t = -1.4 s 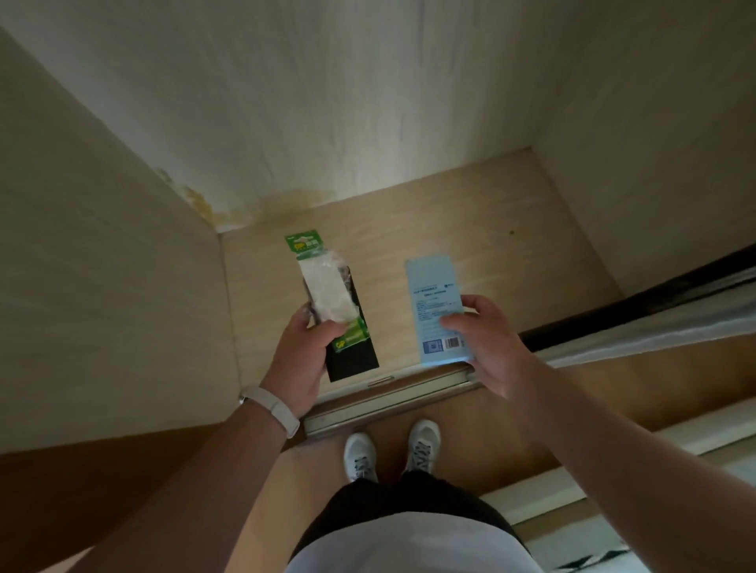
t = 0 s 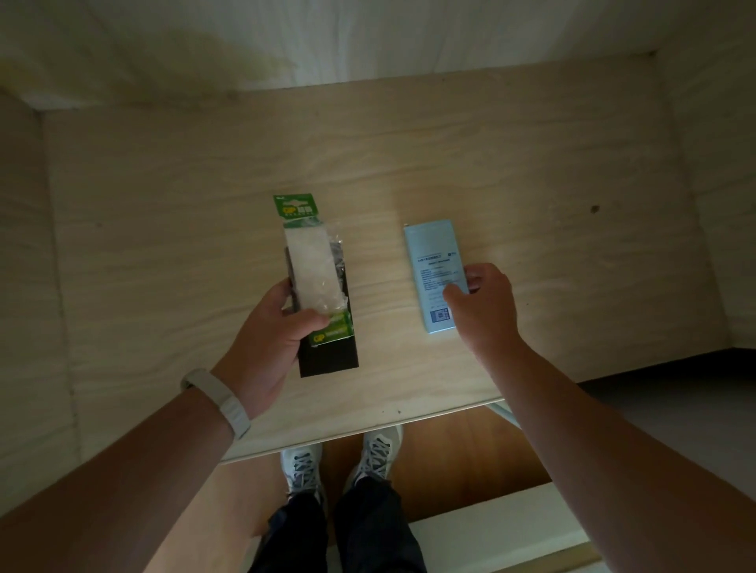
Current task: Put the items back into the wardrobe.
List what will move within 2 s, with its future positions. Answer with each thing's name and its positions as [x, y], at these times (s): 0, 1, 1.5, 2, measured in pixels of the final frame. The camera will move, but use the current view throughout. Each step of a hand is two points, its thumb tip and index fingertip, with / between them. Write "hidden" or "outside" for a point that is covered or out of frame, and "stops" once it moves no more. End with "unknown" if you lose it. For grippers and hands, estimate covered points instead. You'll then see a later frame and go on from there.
green and clear battery pack: [313, 268] [338, 241] [363, 257] [356, 261]
flat black box: [324, 317] [298, 309] [277, 306] [280, 293]
left hand: [328, 325]/[323, 284] [297, 319]/[289, 283] [276, 313]/[264, 285] [283, 297]/[269, 273]
right hand: [451, 289]/[457, 276] [355, 307]/[362, 287] [375, 308]/[385, 304] [382, 312]/[401, 286]

